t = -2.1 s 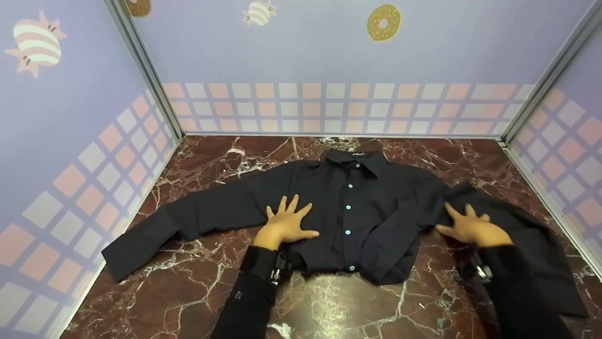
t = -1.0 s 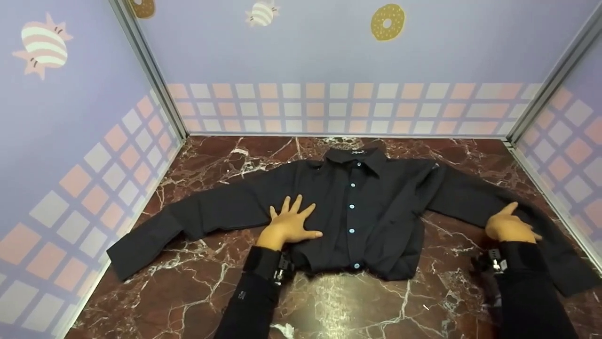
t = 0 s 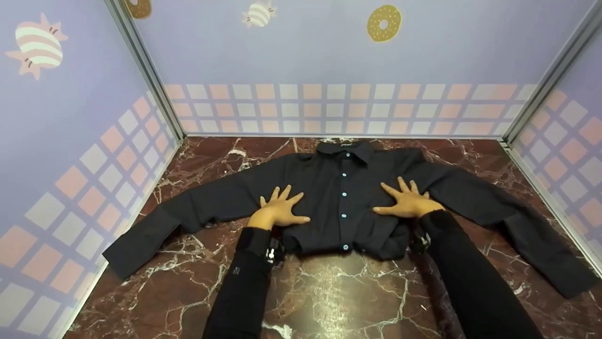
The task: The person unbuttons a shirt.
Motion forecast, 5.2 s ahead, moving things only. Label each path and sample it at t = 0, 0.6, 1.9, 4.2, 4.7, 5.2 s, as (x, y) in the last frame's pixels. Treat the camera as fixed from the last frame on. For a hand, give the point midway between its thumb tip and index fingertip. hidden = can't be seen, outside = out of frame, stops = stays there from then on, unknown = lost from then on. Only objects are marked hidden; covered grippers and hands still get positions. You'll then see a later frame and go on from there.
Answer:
black button-up shirt: (343, 207) (341, 207) (343, 204) (341, 216) (346, 221) (350, 230)
left hand: (303, 201) (277, 201) (294, 217) (268, 220) (273, 253) unknown
right hand: (375, 193) (401, 216) (399, 223) (420, 217) (427, 246) (413, 189)

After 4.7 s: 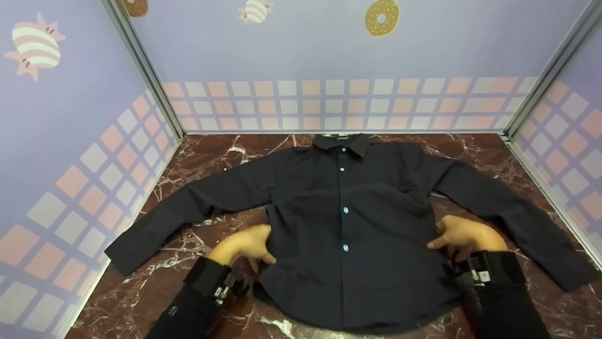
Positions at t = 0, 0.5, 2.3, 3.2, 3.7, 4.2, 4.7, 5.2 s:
black button-up shirt: (345, 217) (350, 226) (343, 226) stops
right hand: (426, 241) (412, 185) (384, 184) (355, 216) (359, 231) (451, 187) (400, 189) (365, 205)

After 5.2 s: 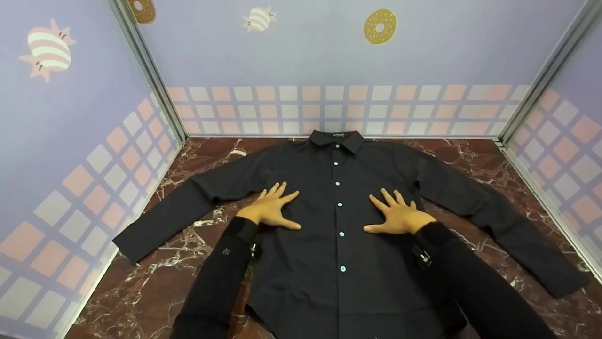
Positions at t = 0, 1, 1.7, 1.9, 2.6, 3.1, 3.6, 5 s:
black button-up shirt: (341, 229) (340, 229) (341, 227) (341, 227) (339, 215) (339, 211) (340, 218) (338, 230)
left hand: (295, 205) (300, 233) (312, 172) (323, 165) (336, 155) (338, 149) (347, 214) (340, 222)

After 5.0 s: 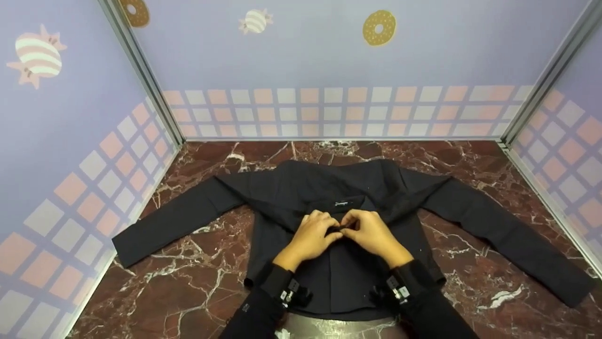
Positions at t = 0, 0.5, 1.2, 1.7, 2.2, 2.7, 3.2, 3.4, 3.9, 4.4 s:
left hand: (339, 228) (335, 223) (337, 218) (334, 212) (335, 212) (335, 208) (337, 213) stops

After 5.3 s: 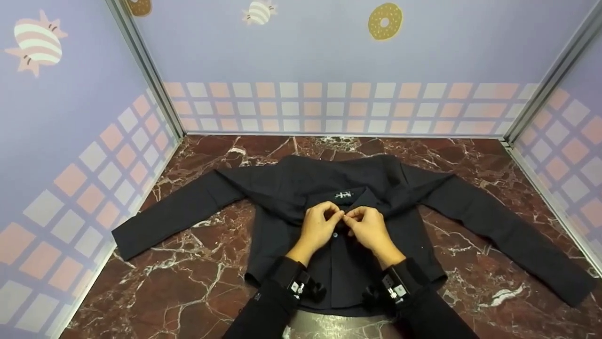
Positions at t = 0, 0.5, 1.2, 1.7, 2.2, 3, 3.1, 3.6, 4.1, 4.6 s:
left hand: (338, 210) (342, 211) (340, 212) (340, 213) (340, 212) (333, 200) (327, 194) (315, 185) (344, 232) (336, 201)
right hand: (341, 215) (343, 217) (344, 214) (342, 213) (341, 208) (350, 202) (354, 198) (367, 188) (366, 184) (358, 200)

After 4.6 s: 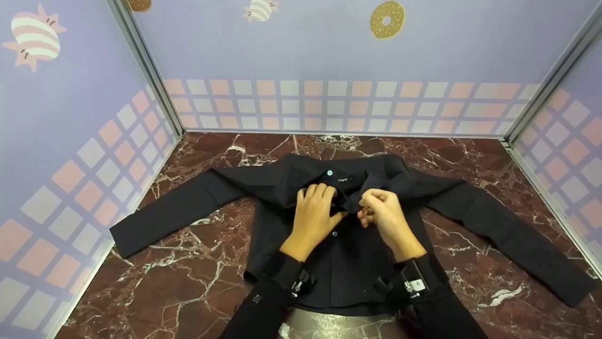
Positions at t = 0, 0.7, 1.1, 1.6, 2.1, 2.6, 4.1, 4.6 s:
left hand: (337, 200) (336, 203) (338, 210) stops
right hand: (358, 199) (348, 188) (339, 208) (339, 210) stops

